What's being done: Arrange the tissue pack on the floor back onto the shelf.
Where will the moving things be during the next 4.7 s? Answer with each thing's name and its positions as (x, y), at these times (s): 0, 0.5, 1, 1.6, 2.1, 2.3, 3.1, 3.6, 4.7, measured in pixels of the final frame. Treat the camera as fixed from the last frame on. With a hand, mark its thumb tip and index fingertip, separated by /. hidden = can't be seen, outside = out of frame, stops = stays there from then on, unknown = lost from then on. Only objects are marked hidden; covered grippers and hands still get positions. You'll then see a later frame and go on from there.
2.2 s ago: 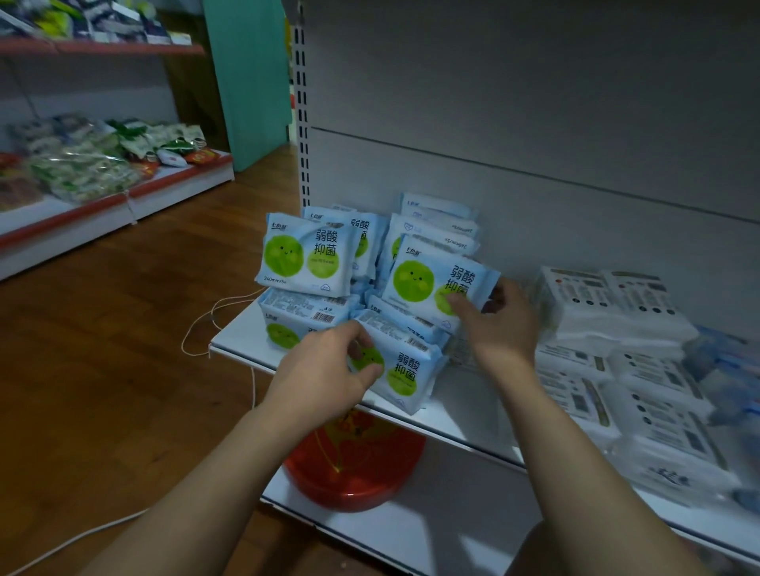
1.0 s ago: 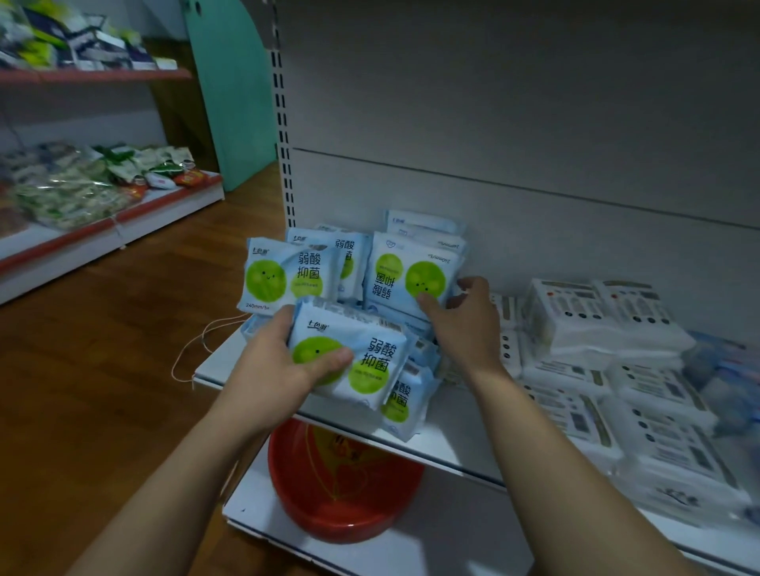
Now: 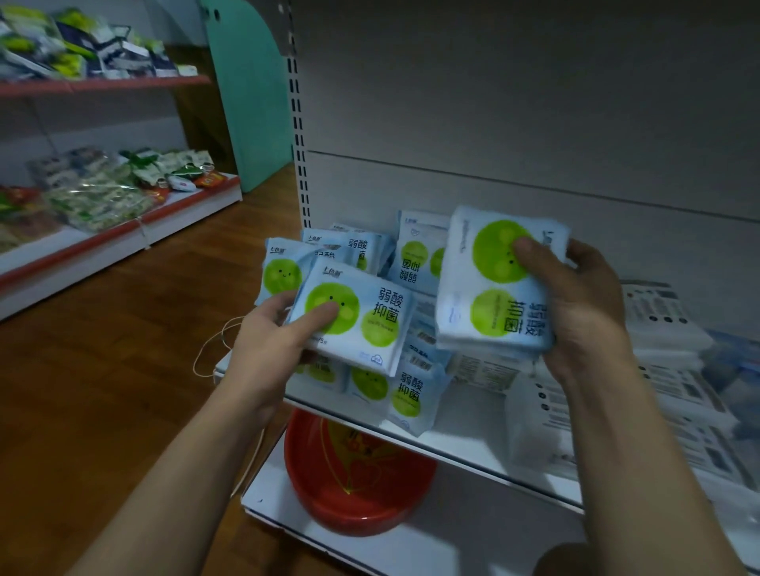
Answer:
light blue tissue pack with green circles: (353, 315) (358, 296) hidden hidden (305, 274) (314, 282) (294, 272) hidden (357, 286)
light blue tissue pack with green circles: (501, 283) (401, 337) (329, 276) (330, 274) (367, 278) (372, 292) (357, 277) (320, 262) (421, 306)
light blue tissue pack with green circles: (424, 311) (424, 311) (424, 311) (423, 301) (472, 240) (453, 274) (502, 263) (426, 287) hidden
left hand: (337, 310)/(326, 295) (376, 303)/(373, 296) (321, 294)/(285, 257) (320, 289)/(289, 256) (359, 292)/(316, 270) (366, 297)/(323, 279) (350, 282)/(297, 259) (315, 268)/(264, 254) (408, 321)/(365, 277)
right hand: (512, 246)/(530, 230) (384, 307)/(398, 284) (453, 299)/(455, 287) (437, 299)/(445, 277) (472, 285)/(468, 257) (493, 299)/(487, 257) (523, 256)/(513, 249) (422, 278)/(445, 256) (407, 335)/(421, 291)

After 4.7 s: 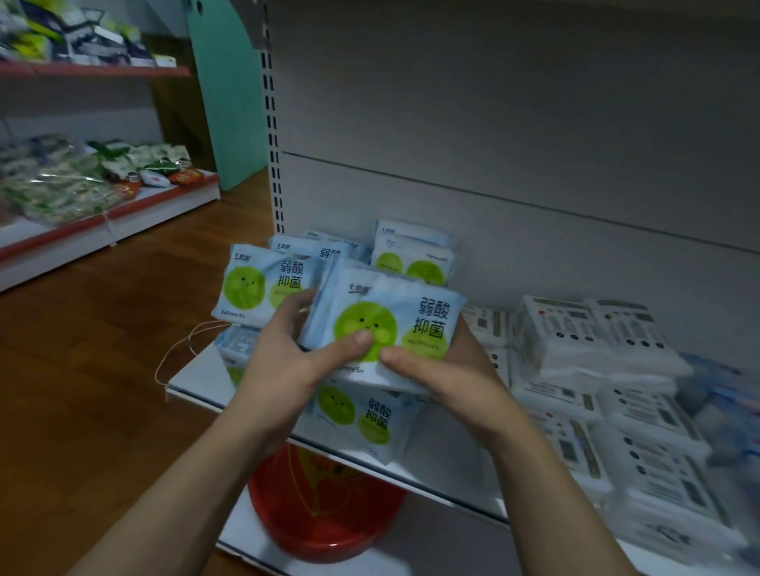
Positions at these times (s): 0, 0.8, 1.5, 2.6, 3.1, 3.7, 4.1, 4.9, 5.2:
light blue tissue pack with green circles: (323, 303) (423, 271) stops
light blue tissue pack with green circles: (392, 328) (412, 314) (398, 309) (403, 301) stops
light blue tissue pack with green circles: (264, 286) (264, 286) (264, 286) (265, 284) (351, 398) (388, 432) (411, 419) (428, 430) (427, 431)
left hand: (378, 344)/(334, 292) (306, 353)/(283, 305) (297, 363)/(269, 315) (258, 300)/(247, 285) (329, 418)/(325, 380) (383, 437)/(357, 386) (420, 440)/(369, 376) (357, 411)/(345, 403) (310, 412)/(295, 379)
right hand: (376, 359)/(395, 309) (412, 307)/(462, 290) (404, 329)/(439, 329) (365, 400)/(372, 368) (382, 418)/(424, 324) (403, 438)/(408, 388) (448, 426)/(441, 384) (399, 443)/(427, 379) (372, 426)/(405, 363)

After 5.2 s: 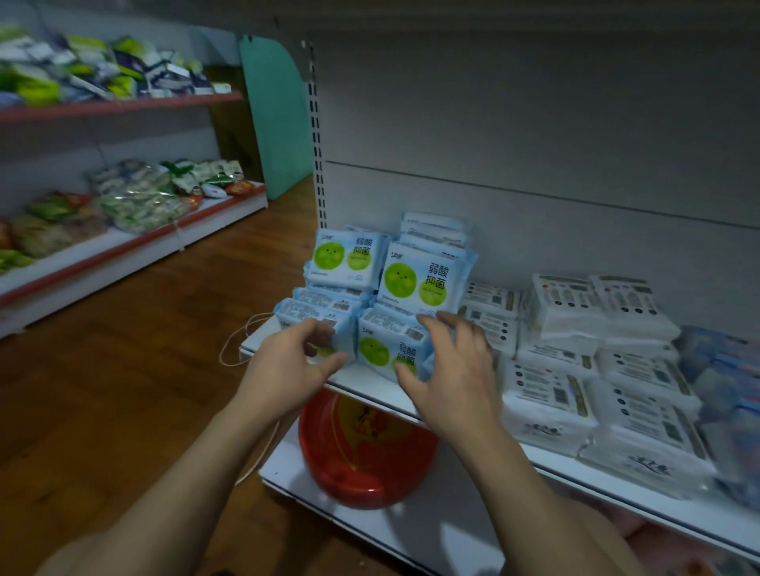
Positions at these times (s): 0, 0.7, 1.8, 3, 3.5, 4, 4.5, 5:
light blue tissue pack with green circles: (346, 258) (346, 258) (395, 292) (393, 289) (409, 298) stops
light blue tissue pack with green circles: hidden (365, 237) (365, 237) (354, 226) (301, 253) (304, 272) (313, 263) (311, 261)
light blue tissue pack with green circles: hidden hidden hidden hidden hidden (319, 228) (356, 248) (357, 244)
left hand: (347, 355)/(335, 332) (324, 301)/(311, 251) (390, 320)/(400, 251) (353, 226)/(339, 218) (286, 265)/(300, 232) (304, 246)/(311, 236) (367, 251)/(379, 247) (363, 259)/(366, 253)
right hand: (394, 367)/(420, 320) (353, 334)/(377, 289) (391, 298)/(438, 249) (346, 274)/(367, 245) (307, 256)/(323, 228) (311, 274)/(320, 247) (318, 272)/(333, 259) (321, 278)/(331, 254)

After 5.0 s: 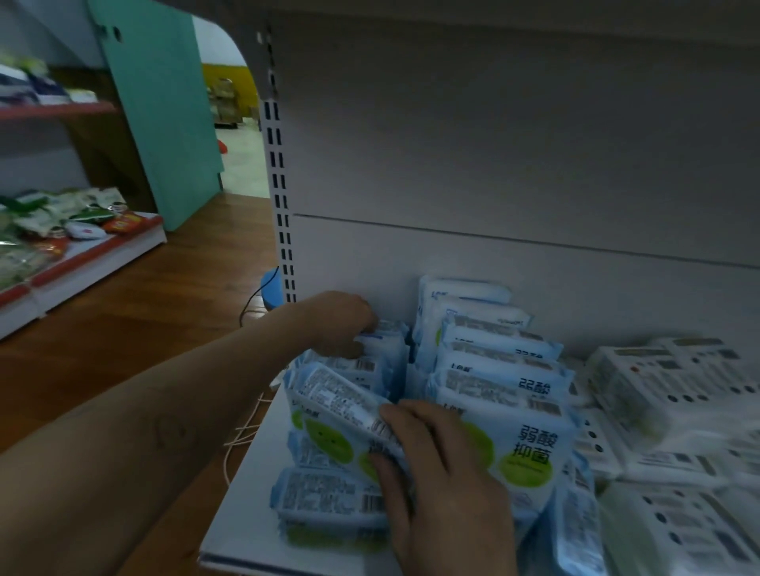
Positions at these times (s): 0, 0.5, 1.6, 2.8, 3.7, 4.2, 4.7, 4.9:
light blue tissue pack with green circles: (350, 425) (352, 426) (363, 498) (372, 487) (379, 460) (375, 446) (344, 411) (340, 408)
light blue tissue pack with green circles: (378, 342) (360, 301) (235, 456) (275, 319) (345, 329) (374, 349) stops
light blue tissue pack with green circles: (389, 328) (389, 328) (389, 328) (389, 328) (389, 328) (389, 328) (374, 329) (374, 328)
left hand: (366, 345)/(366, 333) (321, 281)/(320, 274) (249, 416)/(207, 412) (262, 295)/(234, 269) (315, 350)/(328, 322) (362, 342)/(329, 356) (341, 325)/(364, 312) (348, 327)/(351, 322)
right hand: (372, 451)/(379, 401) (364, 454)/(379, 407) (392, 481)/(413, 438) (390, 488)/(408, 435) (401, 462)/(416, 414) (396, 459)/(403, 415) (357, 467)/(365, 401) (361, 440)/(359, 398)

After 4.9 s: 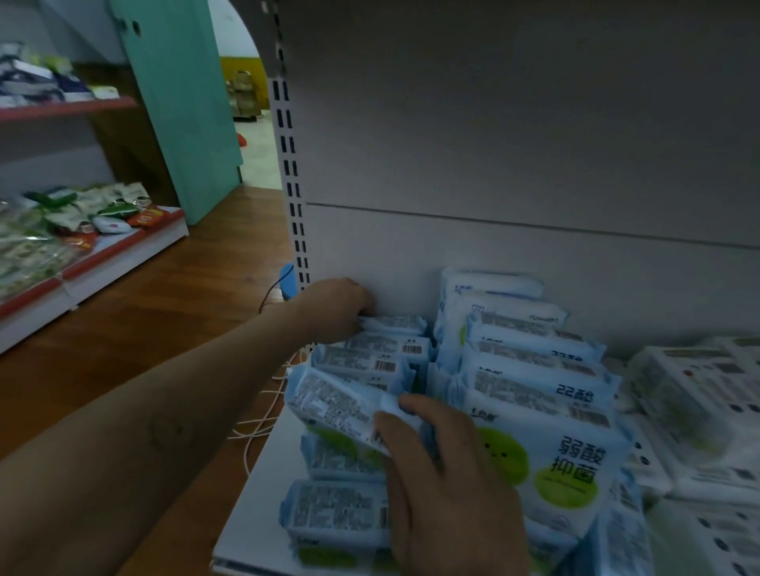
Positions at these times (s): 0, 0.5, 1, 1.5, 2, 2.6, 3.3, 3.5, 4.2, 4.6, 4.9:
light blue tissue pack with green circles: (537, 451) (537, 451) (537, 451) (537, 451) (537, 451) (537, 451) (537, 451) (537, 451) (524, 464) (534, 459) (553, 473)
light blue tissue pack with green circles: (354, 416) (378, 503) hidden hidden hidden outside (406, 478) (432, 521) (391, 305) (434, 306) (454, 308)
light blue tissue pack with green circles: (392, 324) (330, 277) (118, 500) (215, 382) (221, 360) (348, 280) (400, 323) (403, 322) hidden hidden hidden
left hand: (364, 322)/(368, 316) (295, 260)/(282, 272) (186, 446)/(236, 421) (253, 384)/(272, 372) (202, 332)/(220, 335) (332, 268)/(333, 256) (380, 328)/(385, 319) (360, 292)/(378, 292) (362, 297)/(354, 277) (392, 303)/(376, 278) (370, 308)/(326, 285)
right hand: (378, 447)/(375, 403) (389, 438)/(385, 400) (359, 456)/(390, 442) (369, 484)/(366, 456) (452, 421)/(495, 403) (384, 501)/(368, 474) (387, 475)/(369, 452) (393, 463)/(386, 415) (587, 382)/(601, 334) (565, 374)/(579, 332) (531, 413)/(580, 342)

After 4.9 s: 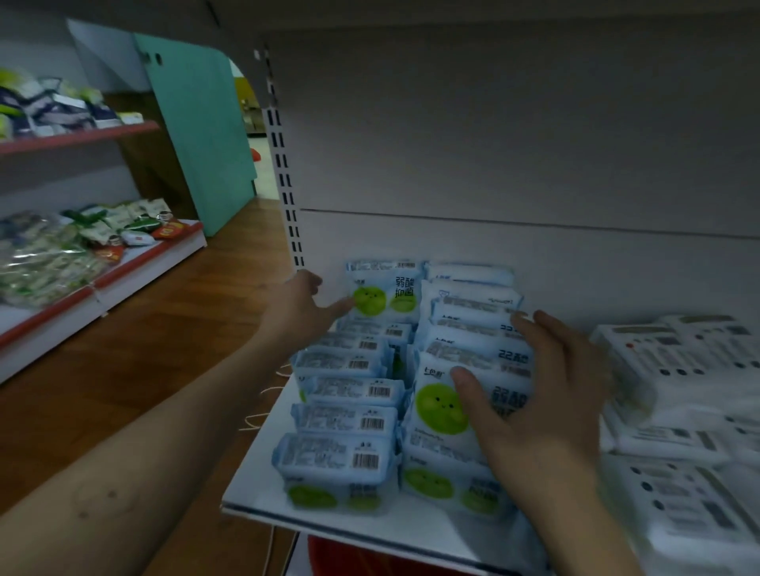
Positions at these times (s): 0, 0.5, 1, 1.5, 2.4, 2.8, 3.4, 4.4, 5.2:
light blue tissue pack with green circles: (477, 316) (477, 316) (477, 316) (477, 316) (477, 316) (477, 316) (477, 316) (477, 316) (348, 347)
light blue tissue pack with green circles: (477, 342) (477, 342) (489, 384) (481, 375) (482, 380) (479, 383) (342, 359) (399, 350) (399, 350)
light blue tissue pack with green circles: (469, 407) (482, 421) (374, 342) (382, 306) stops
left hand: (354, 298)/(318, 281) (467, 416)/(433, 378) (347, 349)/(342, 321) (362, 306)/(350, 296) (334, 332)/(352, 356) (329, 331)/(355, 353) (339, 348)/(331, 316) (455, 396)/(433, 330) (347, 351)/(334, 331)
right hand: (461, 368)/(511, 315) (490, 423)/(560, 375) (487, 407)/(546, 353) (479, 387)/(549, 324) (481, 392)/(542, 338) (481, 387)/(533, 339) (446, 377)/(469, 338) (511, 415)/(536, 358) (385, 379)/(396, 324)

